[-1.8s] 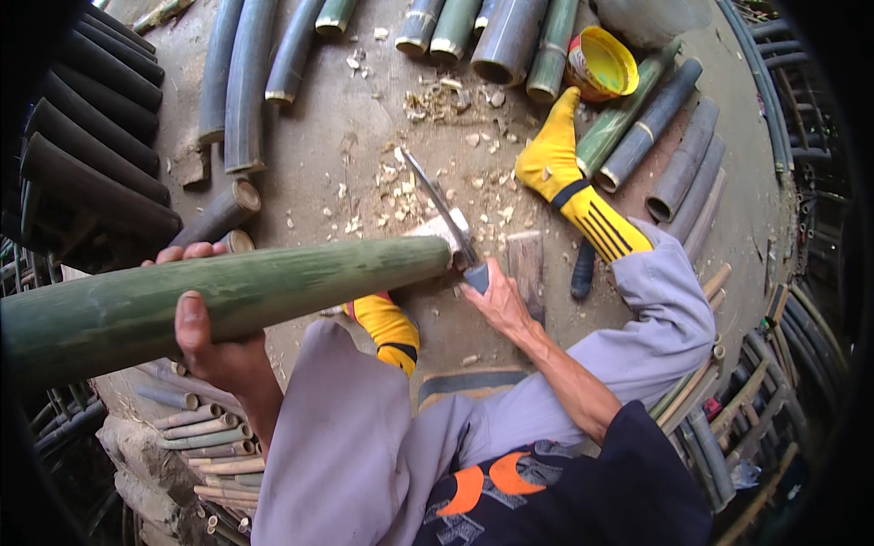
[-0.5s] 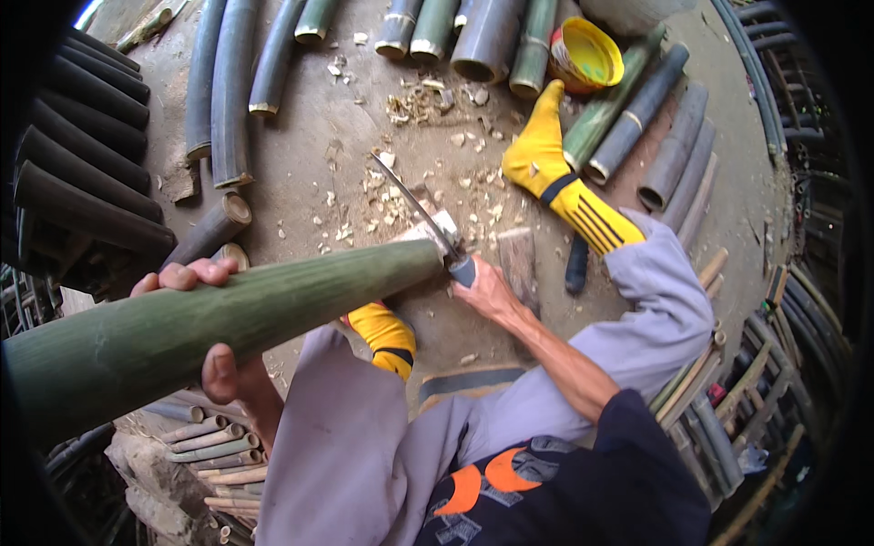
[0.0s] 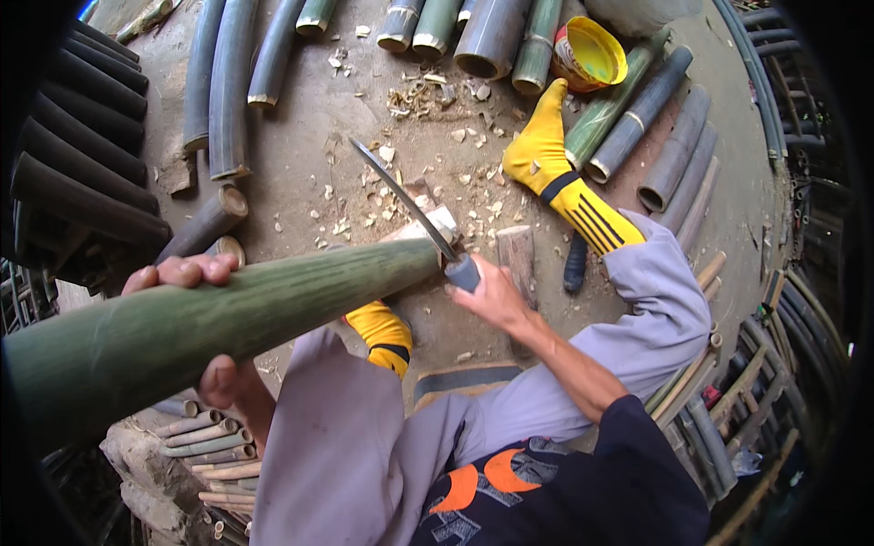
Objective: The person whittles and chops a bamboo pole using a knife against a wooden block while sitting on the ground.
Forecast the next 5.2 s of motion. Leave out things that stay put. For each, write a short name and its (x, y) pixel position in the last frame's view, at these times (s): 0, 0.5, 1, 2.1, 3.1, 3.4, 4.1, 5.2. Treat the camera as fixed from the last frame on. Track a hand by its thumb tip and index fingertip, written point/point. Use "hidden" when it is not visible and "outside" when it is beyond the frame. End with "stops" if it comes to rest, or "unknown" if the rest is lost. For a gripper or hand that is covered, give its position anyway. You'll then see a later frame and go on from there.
green bamboo pole: (232, 315) (225, 304) (236, 318) (224, 313) (226, 310) (226, 303) (235, 308) (221, 299)
machete with gray handle: (415, 210) (419, 208) (421, 187) (423, 211) (415, 213) (444, 229) (447, 178) (425, 217)
left hand: (221, 377)/(140, 265) (166, 344)/(122, 266) (193, 387)/(119, 284) (207, 399)/(131, 268) (176, 355)/(116, 274) (175, 351)/(113, 262) (192, 384)/(118, 256) (163, 325)/(126, 270)

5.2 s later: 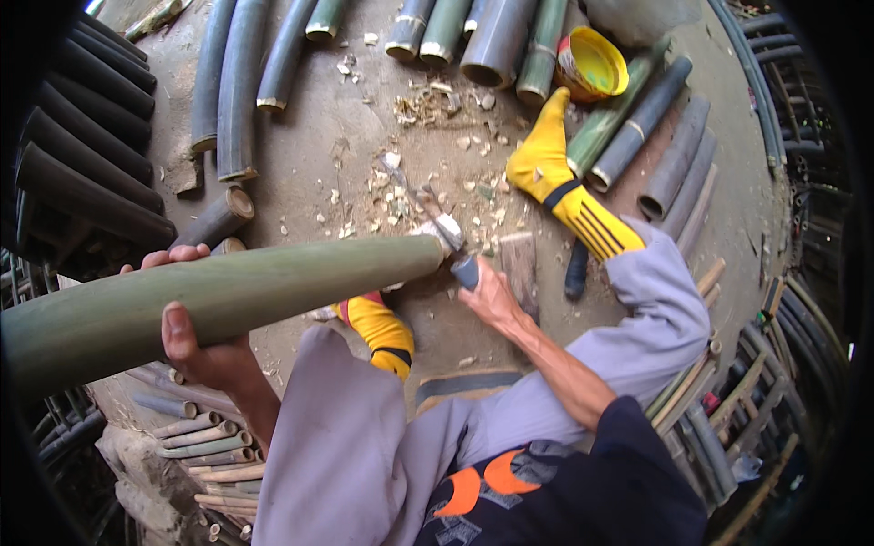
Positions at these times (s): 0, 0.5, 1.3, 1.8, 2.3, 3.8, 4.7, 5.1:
green bamboo pole: (229, 295) (234, 299) (235, 314) (230, 302) (238, 322) (238, 316) (235, 305) (226, 305)
machete with gray handle: (430, 222) (421, 219) (414, 221) (414, 222) (431, 209) (564, 170) (453, 170) (433, 200)
left hand: (171, 318)/(134, 263) (186, 336)/(127, 255) (217, 399)/(134, 266) (166, 341)/(120, 263) (206, 398)/(118, 293) (209, 421)/(113, 258) (190, 348)/(117, 262) (190, 354)/(110, 256)

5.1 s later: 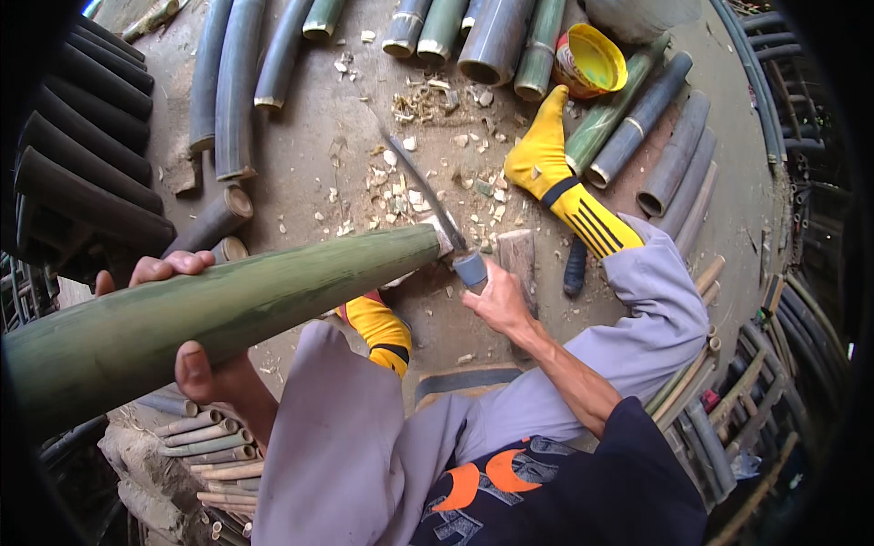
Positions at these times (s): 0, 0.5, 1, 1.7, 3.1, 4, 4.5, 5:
green bamboo pole: (229, 310) (241, 323) (251, 315) (252, 333) (243, 320) (225, 318) (237, 321) (238, 322)
machete with gray handle: (432, 199) (430, 193) (460, 163) (432, 217) (458, 177) (459, 190) (512, 166) (436, 232)
left hand: (196, 359)/(114, 264) (224, 411)/(108, 271) (227, 411)/(109, 261) (260, 435)/(106, 289) (167, 362)/(131, 299) (159, 333)/(159, 293) (167, 337)/(147, 305) (170, 337)/(162, 291)

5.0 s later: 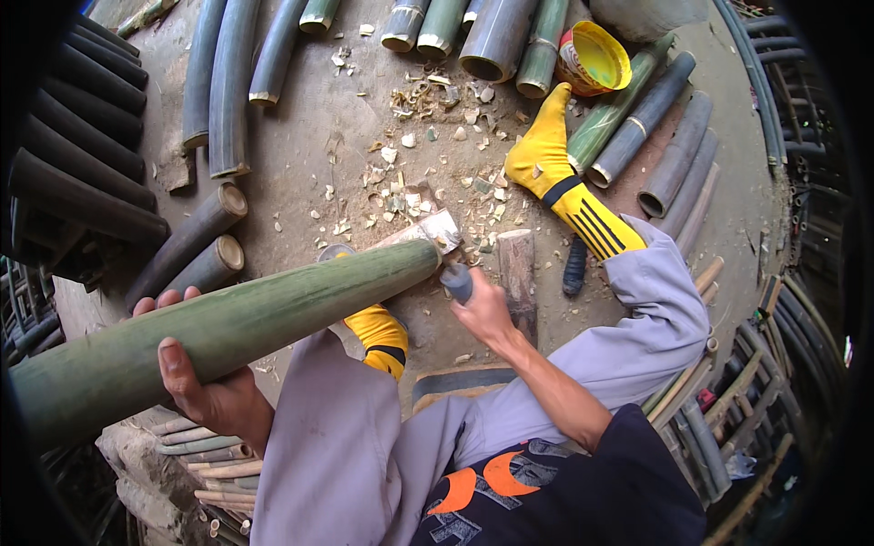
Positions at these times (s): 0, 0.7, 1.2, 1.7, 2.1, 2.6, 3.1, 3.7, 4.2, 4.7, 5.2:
machete with gray handle: (434, 229) (462, 170) (480, 171) (436, 220) (444, 233) (432, 216) (424, 214) (505, 185) (438, 225) (431, 216) (440, 199)
left hand: (159, 345)/(152, 295) (153, 360)/(145, 310) (146, 346)/(142, 304) (158, 370)/(143, 290) (153, 357)/(150, 324) (146, 375)/(133, 296) (154, 384)/(133, 310) (144, 368)/(137, 313) (167, 408)/(125, 324) (154, 400)/(124, 332) (138, 387)/(130, 318)

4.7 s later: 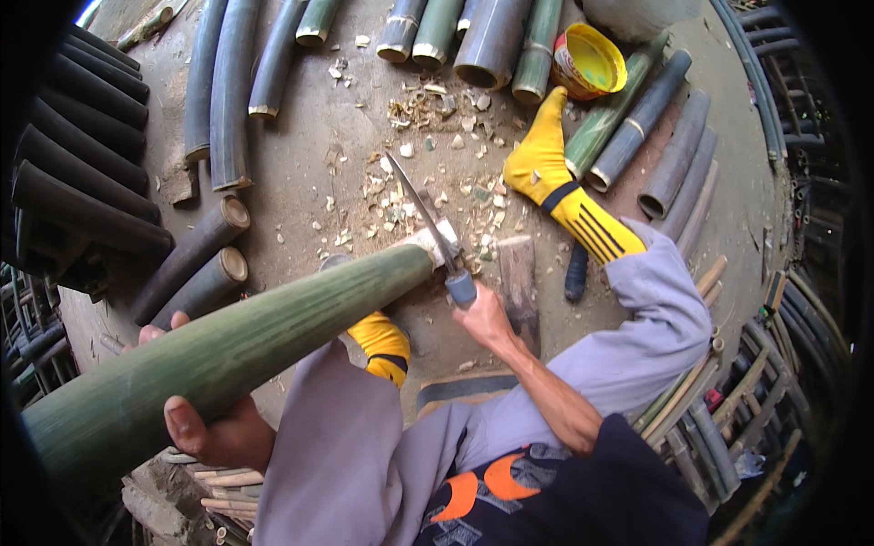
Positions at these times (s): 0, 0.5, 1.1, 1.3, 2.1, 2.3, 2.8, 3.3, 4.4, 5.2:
green bamboo pole: (235, 349) (239, 343) (238, 339) (234, 339) (230, 344) (232, 335) (230, 330) (312, 307) (225, 314) (228, 308)
machete with gray handle: (430, 225) (438, 208) (473, 235) (433, 219) (429, 225) (490, 187) (433, 234) (432, 219) (434, 218) (425, 227)
left hand: (158, 406)/(129, 341) (142, 394)/(135, 328) (145, 390)/(137, 335) (153, 388)/(138, 316) (171, 402)/(126, 322) (158, 385)/(133, 316) (162, 384)/(142, 323) (244, 361)/(260, 351) (134, 334)/(145, 286) (138, 338)/(134, 279)
right hand: (455, 310)/(463, 297) (456, 309)/(464, 294) (452, 302)/(466, 290) (457, 307)/(465, 293) (464, 309)/(471, 292) (459, 302)/(469, 285) (457, 304)/(466, 292) (455, 298)/(472, 275) (462, 310)/(479, 284) (455, 297)/(470, 277)

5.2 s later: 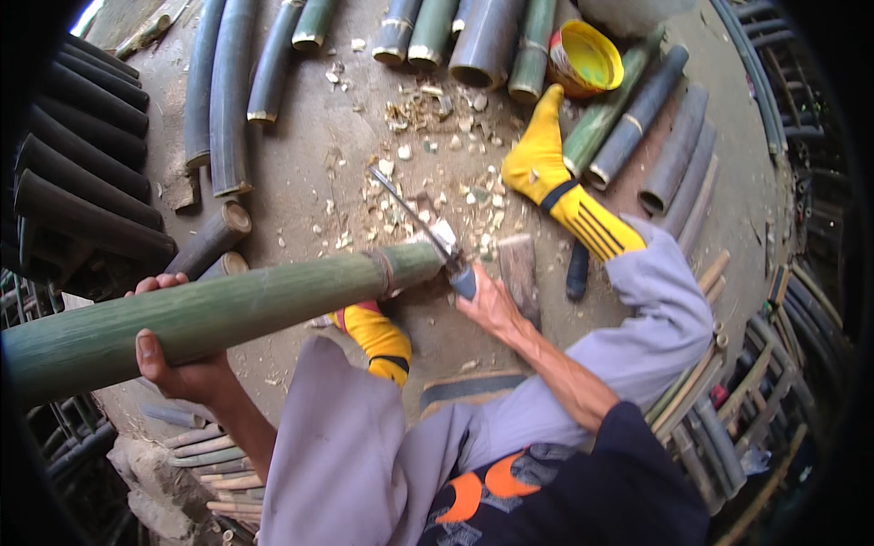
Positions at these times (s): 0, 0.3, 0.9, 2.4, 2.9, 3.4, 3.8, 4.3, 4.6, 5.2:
green bamboo pole: (229, 311) (238, 318) (228, 312) (234, 323) (234, 333) (228, 317) (231, 331) (234, 331) (226, 317) (236, 330)
machete with gray handle: (425, 228) (513, 168) (423, 228) (470, 176) (437, 238) (425, 227) (414, 226) (416, 224) (420, 229) (435, 208)
left hand: (141, 341)/(136, 284) (149, 366)/(129, 292) (139, 352)/(125, 287) (138, 363)/(119, 307) (156, 405)/(113, 325) (129, 365)/(118, 298) (144, 389)/(113, 326) (153, 401)/(109, 323) (129, 375)/(116, 306) (134, 387)/(112, 327)

